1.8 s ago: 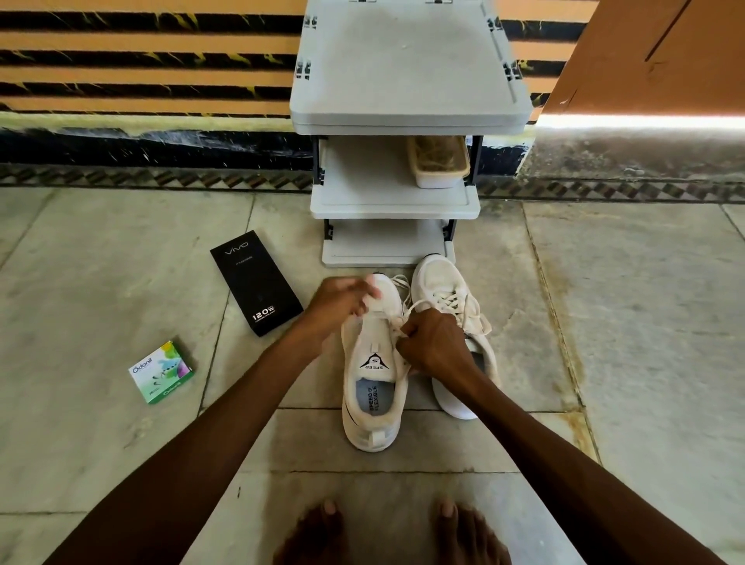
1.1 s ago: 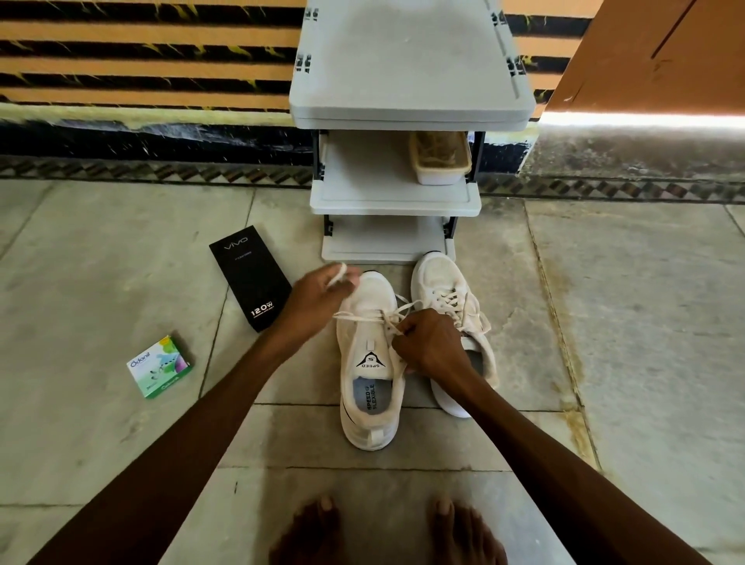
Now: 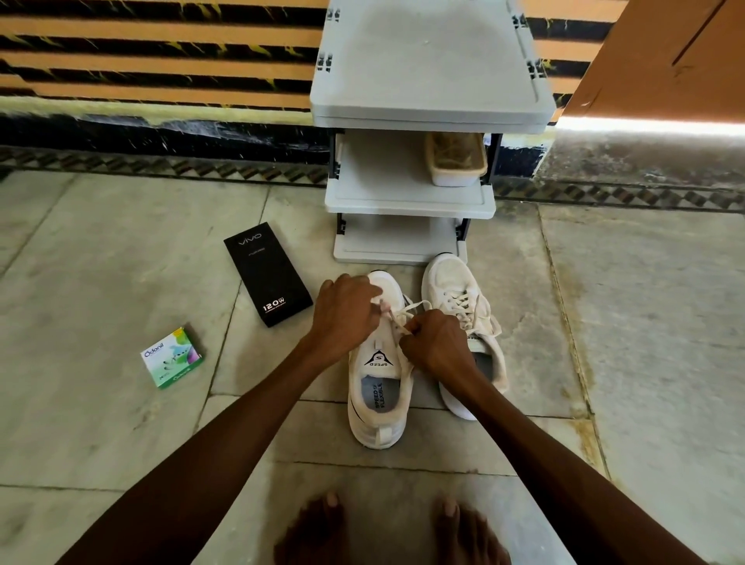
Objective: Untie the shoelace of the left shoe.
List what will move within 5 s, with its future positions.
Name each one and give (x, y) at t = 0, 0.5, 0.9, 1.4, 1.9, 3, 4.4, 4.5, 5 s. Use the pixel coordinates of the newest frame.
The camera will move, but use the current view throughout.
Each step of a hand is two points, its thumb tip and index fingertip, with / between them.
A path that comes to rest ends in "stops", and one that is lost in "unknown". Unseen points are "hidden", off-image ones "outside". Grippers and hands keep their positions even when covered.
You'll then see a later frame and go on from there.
white shoelace: (392, 312) (342, 310) (327, 308) (366, 308) (346, 307) (337, 307) (396, 317) (393, 289) (397, 310)
left hand: (386, 297)/(380, 287) (350, 287)/(338, 313) (366, 335)/(358, 322) (354, 328)/(354, 320) (362, 324)/(358, 316) (362, 330)/(356, 312) (362, 329)/(357, 310) (362, 329)/(354, 305) (363, 331)/(348, 304)
right hand: (406, 340)/(408, 343) (396, 338)/(400, 319) (388, 345)/(379, 302) (405, 326)/(401, 320) (374, 312)/(384, 294) (381, 299)/(380, 303) (387, 294)/(380, 284) (398, 253)/(389, 253) (380, 295)/(385, 300)

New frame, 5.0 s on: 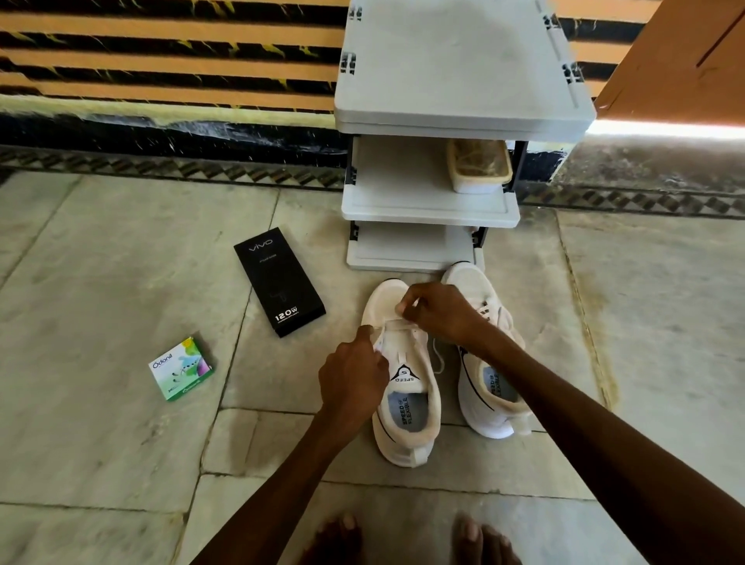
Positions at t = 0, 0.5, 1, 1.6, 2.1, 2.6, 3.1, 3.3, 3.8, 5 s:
white shoelace: (417, 323) (424, 318) (416, 302) (421, 305) (422, 304) (407, 287) (393, 299) (393, 298) (416, 297) (419, 301)
left hand: (381, 344)/(364, 316) (380, 347)/(372, 314) (396, 319)/(397, 304) (396, 316)/(403, 311) (414, 311)/(412, 313) (386, 232)/(389, 230) (362, 297)/(366, 289) (356, 302)/(362, 297) (409, 264)/(422, 284) (405, 278)/(409, 302)
right hand: (399, 307)/(404, 312) (412, 282)/(413, 283) (403, 357)/(420, 341) (424, 353)/(428, 334) (424, 353)/(431, 337) (432, 355)/(438, 334) (433, 359)/(439, 349) (431, 358)/(440, 348) (427, 347)/(436, 339) (432, 360)/(441, 350)

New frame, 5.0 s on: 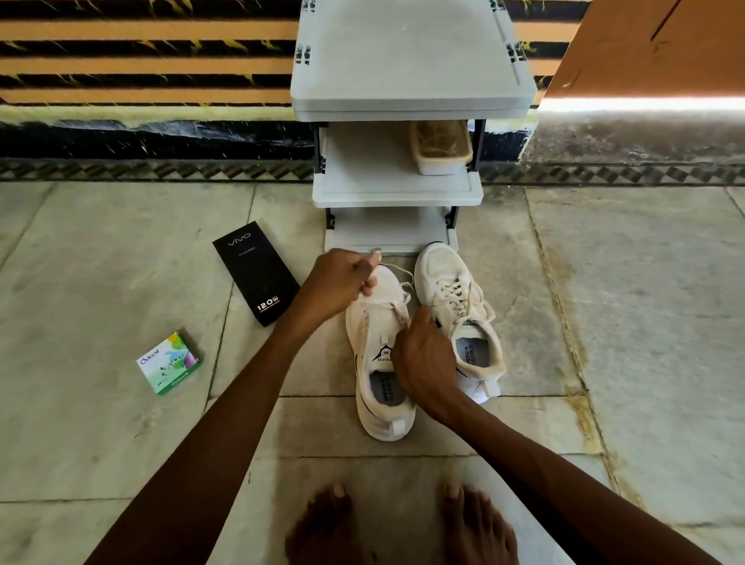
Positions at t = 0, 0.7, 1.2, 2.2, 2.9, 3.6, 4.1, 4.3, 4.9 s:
white shoelace: (390, 280) (388, 276) (391, 284) (362, 308) (389, 287) (436, 232) (428, 262) (426, 253) (432, 286)
left hand: (375, 259)/(380, 281) (383, 250)/(388, 257) (376, 255)/(380, 272) (363, 296)/(366, 305) (397, 302)/(385, 314) (422, 233)/(437, 252) (410, 211)/(426, 225) (409, 204)/(425, 221) (430, 264)/(425, 287)
right hand: (408, 335)/(416, 325) (406, 330)/(412, 319) (406, 331)/(413, 316) (405, 338)/(411, 323) (382, 311)/(379, 266) (447, 215)/(459, 207) (458, 278)/(444, 274) (442, 282)/(422, 276) (449, 272)/(431, 283)

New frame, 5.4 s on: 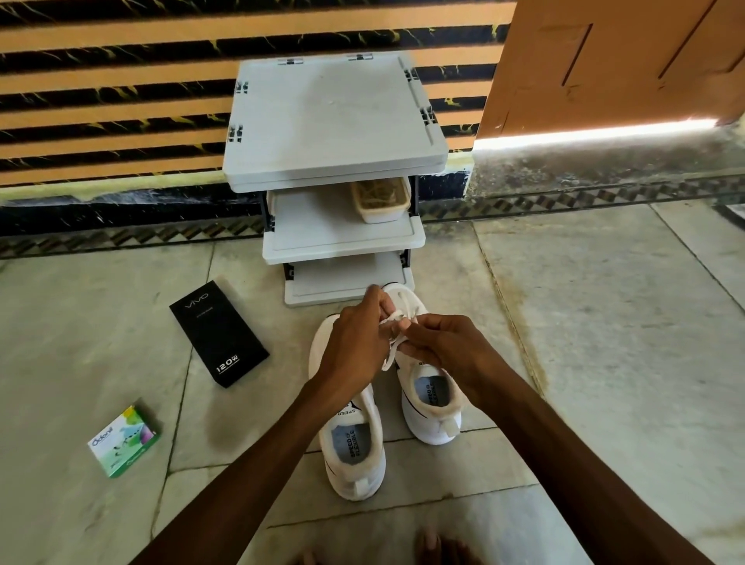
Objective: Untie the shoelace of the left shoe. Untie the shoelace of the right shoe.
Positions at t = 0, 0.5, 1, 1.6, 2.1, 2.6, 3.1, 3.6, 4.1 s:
white sneaker: (348, 411) (348, 411) (348, 411) (348, 411) (342, 407) (326, 384) (312, 372) (303, 367) (303, 362)
white sneaker: (424, 367) (424, 367) (424, 367) (424, 367) (410, 364) (407, 366) (399, 367) (392, 360) (393, 360)
white shoelace: (396, 332) (446, 348) (551, 392) (543, 380) stops
left hand: (402, 319)/(392, 311) (432, 336)/(442, 322) (453, 371)/(470, 379) (385, 359)/(395, 358) (382, 430)/(356, 373) (356, 389)/(332, 346) (334, 366)/(305, 342) (328, 359)/(300, 336) (394, 359)/(385, 341)
right hand: (401, 320)/(394, 331) (449, 349)/(451, 350) (564, 390)/(563, 393) (434, 350)/(437, 338) (394, 392)/(407, 334) (390, 399)/(400, 343) (381, 401)/(390, 345) (370, 391)/(380, 339) (414, 374)/(427, 347)

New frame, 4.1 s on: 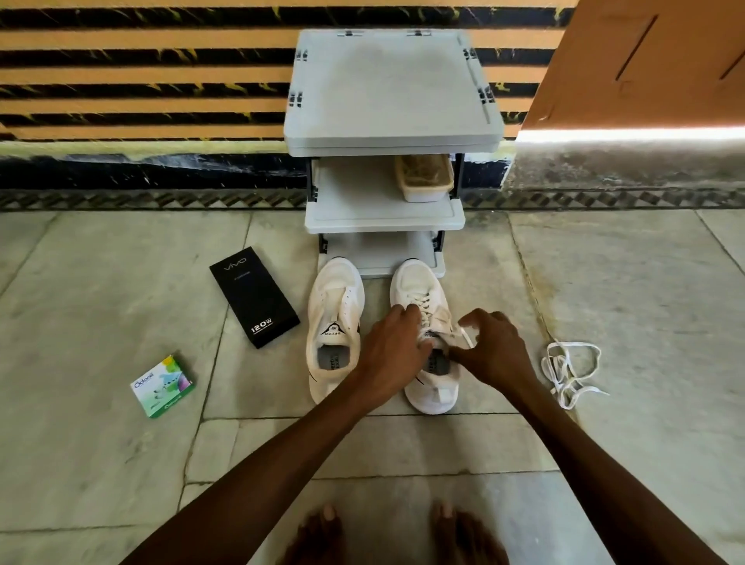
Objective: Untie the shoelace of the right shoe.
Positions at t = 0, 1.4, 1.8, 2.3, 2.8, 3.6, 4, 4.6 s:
left hand: (427, 334)/(418, 316) (399, 304)/(375, 297) (421, 326)/(410, 305) (428, 337)/(414, 287) (408, 328)/(397, 307) (414, 329)/(400, 297) (413, 331)/(398, 301) (411, 335)/(395, 298)
right hand: (444, 351)/(458, 327) (469, 330)/(462, 313) (499, 289)/(481, 301) (440, 332)/(450, 321) (453, 329)/(466, 313) (425, 346)/(423, 333) (434, 343)/(450, 319) (474, 316)/(469, 313)

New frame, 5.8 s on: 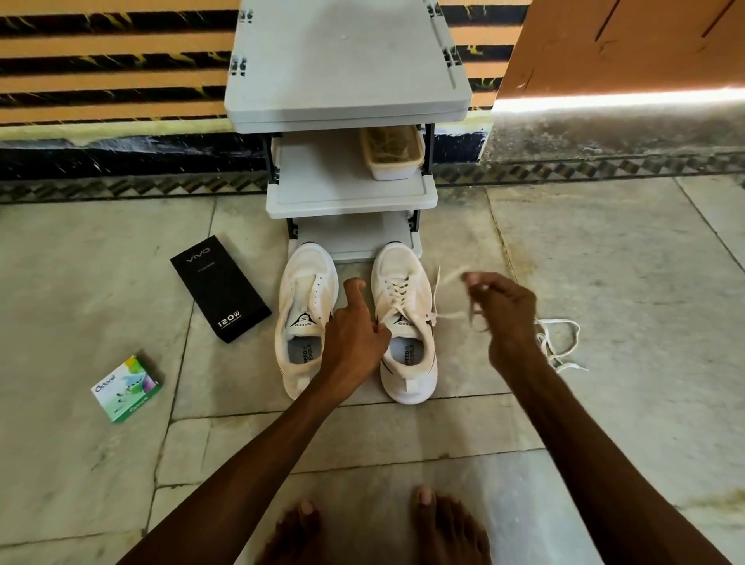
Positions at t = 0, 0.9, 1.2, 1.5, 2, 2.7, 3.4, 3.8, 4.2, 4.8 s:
white shoelace: (425, 299) (416, 297) (414, 298) (406, 294) (391, 292) (406, 297) (398, 291) (398, 291) (397, 291) (391, 295)
left hand: (384, 322)/(364, 285) (392, 332)/(412, 302) (401, 332)/(418, 315) (405, 298)/(405, 305) (356, 271)/(378, 290) (398, 285)/(394, 331) (394, 308)/(367, 271) (387, 306)/(375, 273) (385, 306)/(368, 283) (383, 308)/(363, 284)
right hand: (468, 285)/(466, 278) (431, 314)/(438, 333) (430, 317)/(431, 320) (427, 317)/(431, 321) (424, 321)/(427, 324) (425, 319)/(426, 321) (410, 314)/(420, 318) (423, 308)/(435, 307) (418, 313)/(403, 297) (411, 324)/(406, 307)

